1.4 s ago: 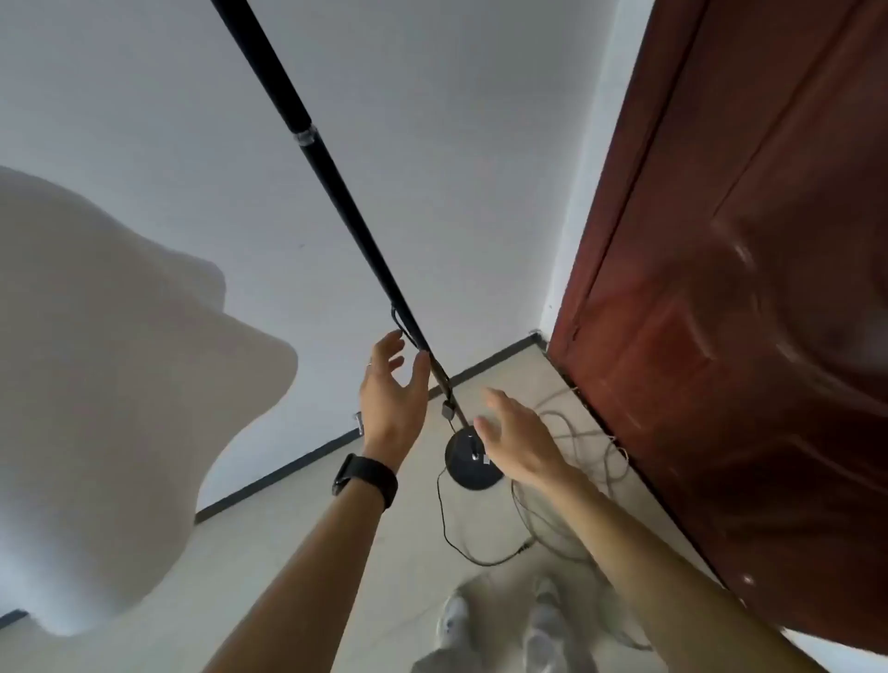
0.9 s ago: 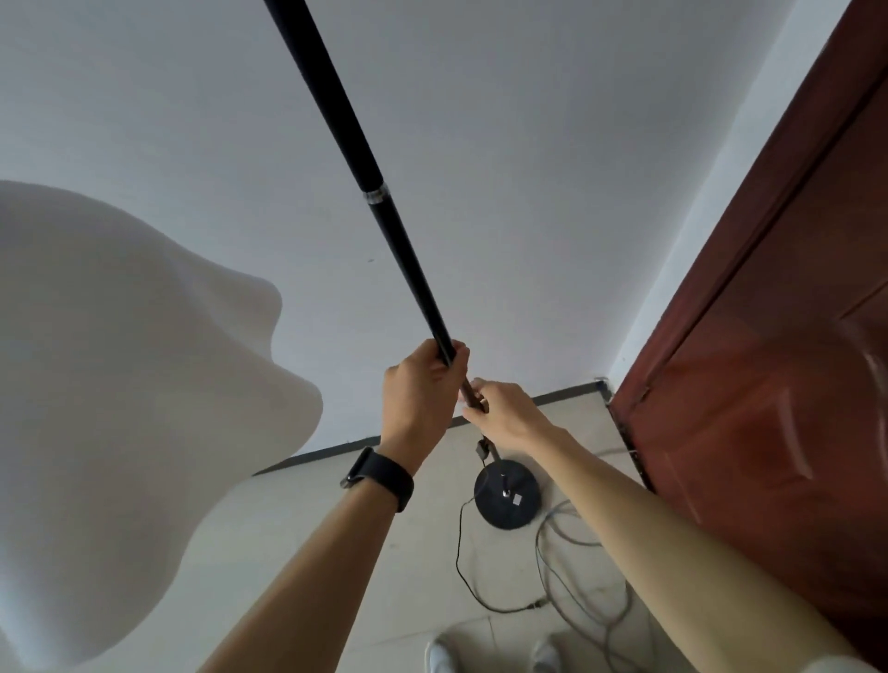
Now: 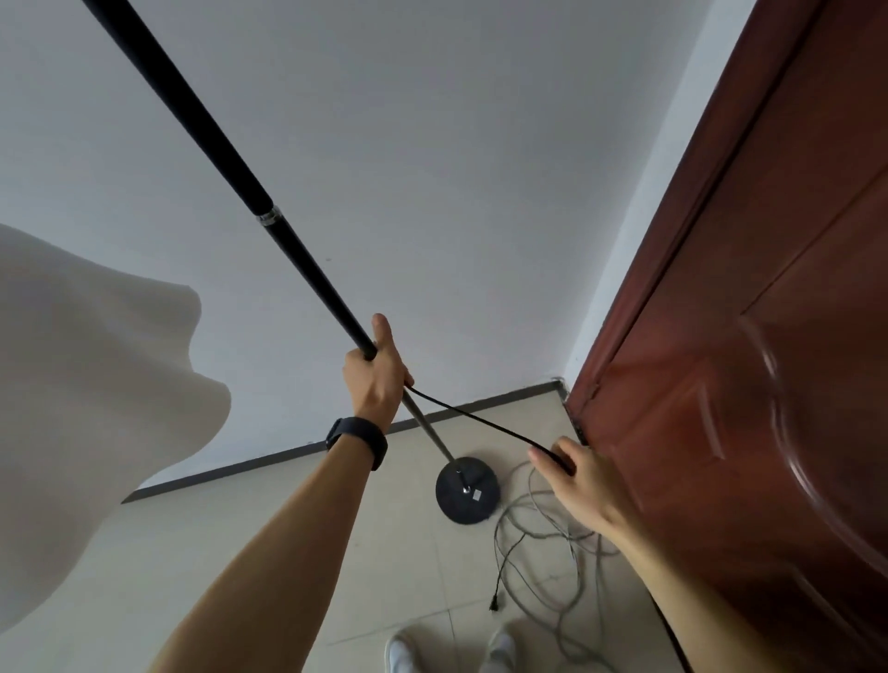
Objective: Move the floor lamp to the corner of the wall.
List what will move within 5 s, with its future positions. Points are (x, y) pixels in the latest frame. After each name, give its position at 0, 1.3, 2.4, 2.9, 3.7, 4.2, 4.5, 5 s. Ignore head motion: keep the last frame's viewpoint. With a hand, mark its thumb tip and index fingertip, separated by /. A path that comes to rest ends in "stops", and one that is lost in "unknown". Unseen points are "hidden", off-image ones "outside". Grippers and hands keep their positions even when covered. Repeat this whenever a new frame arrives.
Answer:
black floor lamp: (372, 352) hidden hidden outside outside outside outside outside
black power cord: (548, 454) outside outside outside outside outside outside outside
right hand: (532, 451)/(561, 477) outside outside outside outside outside outside outside

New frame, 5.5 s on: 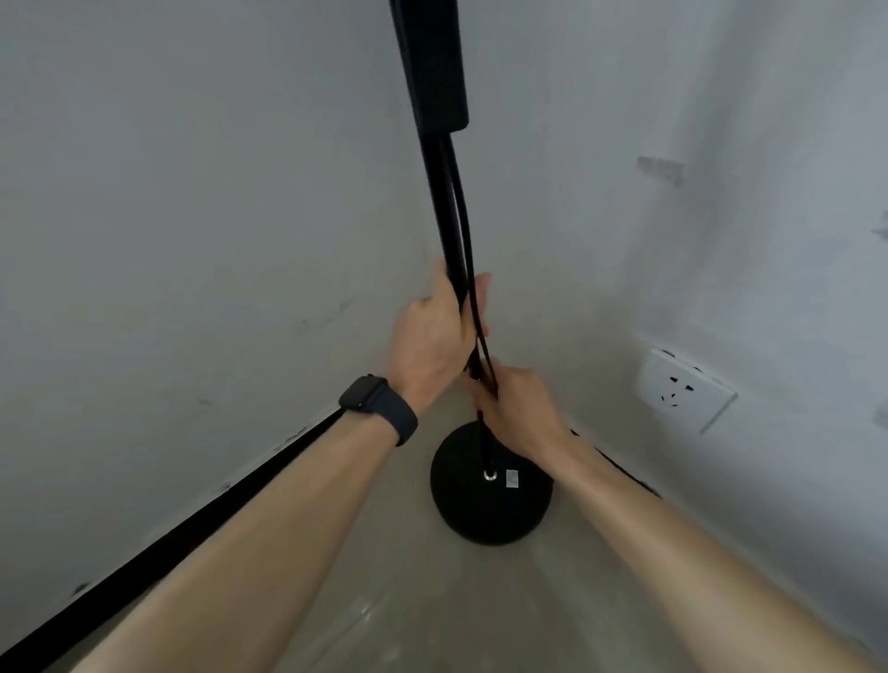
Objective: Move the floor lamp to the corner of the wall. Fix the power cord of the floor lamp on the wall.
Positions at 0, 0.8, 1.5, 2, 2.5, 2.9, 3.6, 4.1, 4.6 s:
black floor lamp: (441, 194) (415, 144) (463, 294) stops
black power cord: (486, 354) (551, 321) (671, 239) (666, 162) (691, 182) (738, 244) outside outside outside
left hand: (492, 275)/(464, 277) (471, 249)/(432, 229) (646, 192)/(645, 209) (599, 142)/(589, 158) (561, 128)/(554, 143) (739, 203)/(734, 234) (826, 216)/(832, 241) (830, 204)/(834, 236) outside
right hand: (467, 377)/(472, 387) (527, 328)/(541, 338) (708, 252)/(690, 295) (753, 140)/(742, 153) (769, 234)/(757, 235) (717, 301)/(722, 300) outside outside (840, 479)/(801, 521)

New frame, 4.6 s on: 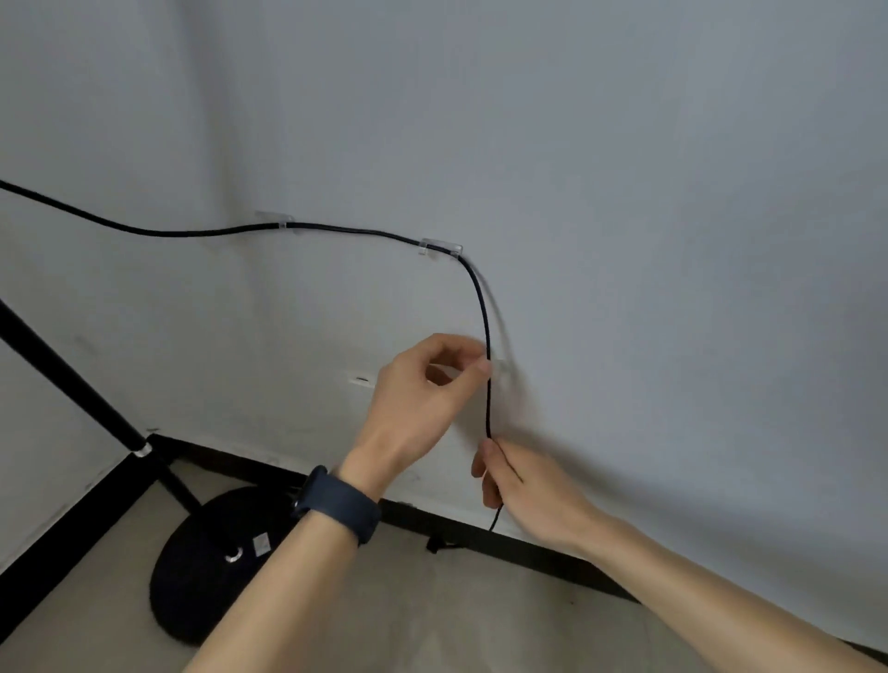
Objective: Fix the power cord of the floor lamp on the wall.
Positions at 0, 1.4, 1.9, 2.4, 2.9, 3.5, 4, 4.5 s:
black power cord: (469, 266) (467, 250) (486, 245) (511, 243) (545, 311) (545, 348) (548, 340) (542, 320)
left hand: (483, 357)/(487, 351) (437, 400)/(447, 409) (440, 532)/(456, 539) (395, 521)/(397, 524) (379, 513)/(373, 523) (352, 499)/(357, 498) (354, 480)/(352, 487) (359, 490)/(347, 470)
right hand: (484, 436)/(475, 480) (488, 430)/(472, 450) (477, 424)/(458, 447) (434, 466)/(433, 480) (419, 474)/(409, 495) (421, 472)/(410, 488) (421, 466)/(412, 480) (461, 490)/(451, 505)

